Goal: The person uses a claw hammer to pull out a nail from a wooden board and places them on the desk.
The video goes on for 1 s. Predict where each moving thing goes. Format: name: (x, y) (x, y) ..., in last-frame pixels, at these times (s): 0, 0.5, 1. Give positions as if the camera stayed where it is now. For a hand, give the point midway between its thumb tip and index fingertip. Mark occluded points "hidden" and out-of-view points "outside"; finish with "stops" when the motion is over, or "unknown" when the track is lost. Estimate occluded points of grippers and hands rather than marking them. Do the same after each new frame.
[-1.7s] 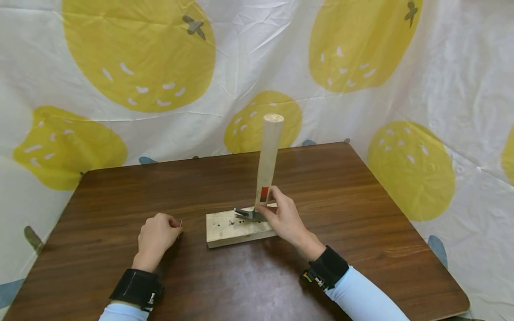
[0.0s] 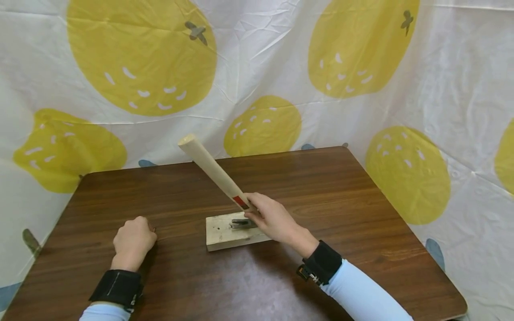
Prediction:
left hand: (154, 231) (152, 232) (167, 224)

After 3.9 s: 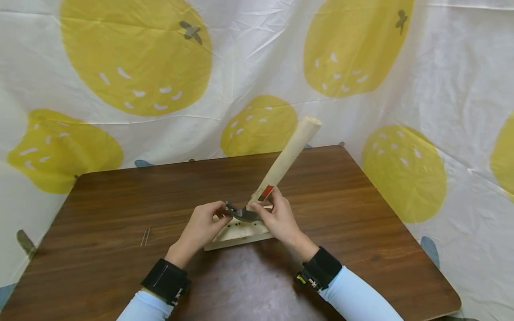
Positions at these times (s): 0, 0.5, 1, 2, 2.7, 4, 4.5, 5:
claw hammer with wooden handle: (275, 175) (273, 173) (270, 173) (270, 173) (263, 176) (248, 174) (246, 175) (245, 178)
thin metal nail: (227, 210) (225, 210) (202, 218) (162, 232) hidden hidden (142, 239) (142, 239)
left hand: (230, 211) (225, 208) (198, 207) (164, 230) (151, 231) (166, 219) (212, 214) (239, 215)
right hand: (252, 197) (249, 194) (249, 194) (248, 195) (245, 199) (240, 202) (236, 203) (234, 205)

